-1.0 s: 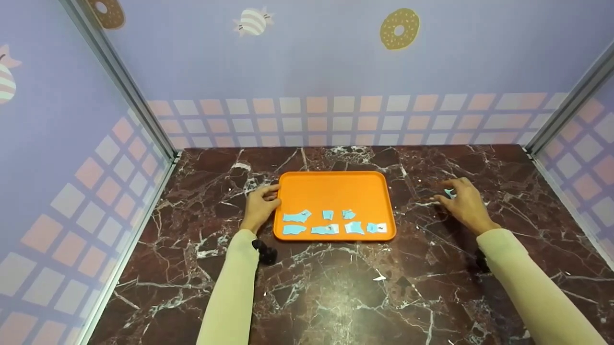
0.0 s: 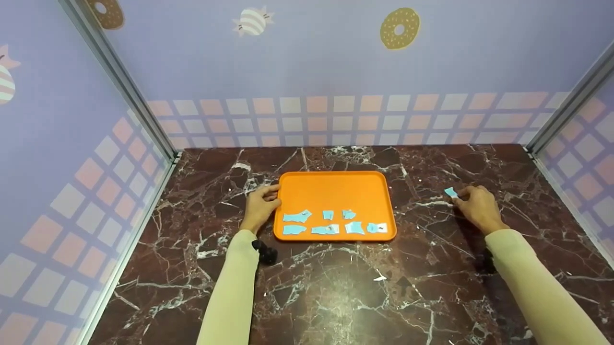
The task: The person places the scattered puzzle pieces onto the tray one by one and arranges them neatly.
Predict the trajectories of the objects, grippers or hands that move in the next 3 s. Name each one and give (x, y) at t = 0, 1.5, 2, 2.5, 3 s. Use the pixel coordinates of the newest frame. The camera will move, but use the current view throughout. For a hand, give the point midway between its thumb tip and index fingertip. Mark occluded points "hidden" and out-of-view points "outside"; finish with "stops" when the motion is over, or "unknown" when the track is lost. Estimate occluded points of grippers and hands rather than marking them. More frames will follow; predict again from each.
light blue puzzle piece: (451, 193) (419, 192) (395, 198) (378, 205) hidden
right hand: (452, 194) (424, 193) (400, 198) (384, 205) unknown

